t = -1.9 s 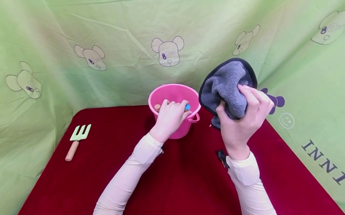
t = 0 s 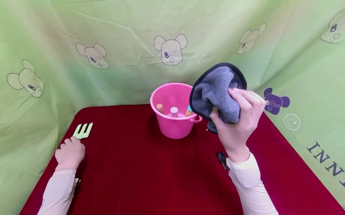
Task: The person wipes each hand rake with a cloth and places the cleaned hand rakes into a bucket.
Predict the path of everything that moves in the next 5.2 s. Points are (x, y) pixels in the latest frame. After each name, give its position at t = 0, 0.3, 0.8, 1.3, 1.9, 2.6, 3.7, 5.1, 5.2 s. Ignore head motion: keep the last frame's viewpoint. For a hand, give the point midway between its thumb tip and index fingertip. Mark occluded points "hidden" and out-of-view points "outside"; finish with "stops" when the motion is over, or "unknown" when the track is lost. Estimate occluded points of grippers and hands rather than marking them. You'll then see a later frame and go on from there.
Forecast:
gray cloth with black trim: (218, 93) (216, 92) (215, 94) (214, 95) (202, 99) (166, 128) (169, 128) (195, 103) (197, 102)
light green hand rake with wooden handle: (79, 138) (79, 137) (80, 138) (85, 138) (104, 121) (170, 99) (184, 104) (166, 126) (165, 126)
left hand: (78, 147) (77, 146) (79, 146) (85, 145) (105, 126) (151, 134) (161, 140) (167, 129) (167, 129)
right hand: (230, 97) (229, 96) (226, 96) (225, 97) (212, 102) (178, 129) (177, 129) (208, 105) (210, 104)

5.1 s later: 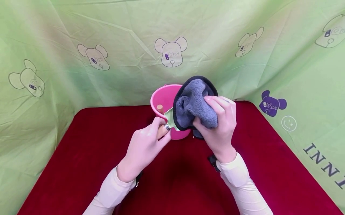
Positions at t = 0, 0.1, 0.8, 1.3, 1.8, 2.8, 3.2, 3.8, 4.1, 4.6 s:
gray cloth with black trim: (196, 104) (197, 103) (179, 121) (170, 129) (172, 128) (190, 109) (207, 99) (194, 117) (170, 130) (168, 130)
light green hand rake with wooden handle: (170, 125) (169, 124) (179, 111) (186, 102) (186, 101) (166, 125) (170, 124) (165, 118) (185, 101) (185, 103)
left hand: (168, 129) (168, 129) (164, 128) (160, 138) (164, 134) (169, 127) (170, 127) (166, 123) (159, 131) (156, 137)
right hand: (208, 106) (210, 104) (192, 124) (180, 130) (184, 125) (202, 112) (220, 102) (209, 120) (182, 133) (178, 130)

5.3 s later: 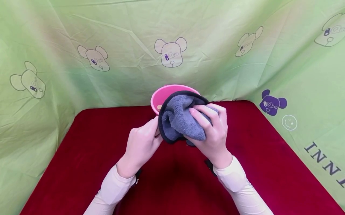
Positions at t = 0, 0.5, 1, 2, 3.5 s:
gray cloth with black trim: (182, 118) (200, 103) (173, 128) (176, 121) hidden
light green hand rake with wooden handle: (175, 114) (167, 121) (185, 100) (187, 94) hidden
left hand: (166, 127) (166, 124) (159, 133) (163, 126) unknown
right hand: (191, 119) (214, 107) (185, 130) (185, 122) unknown

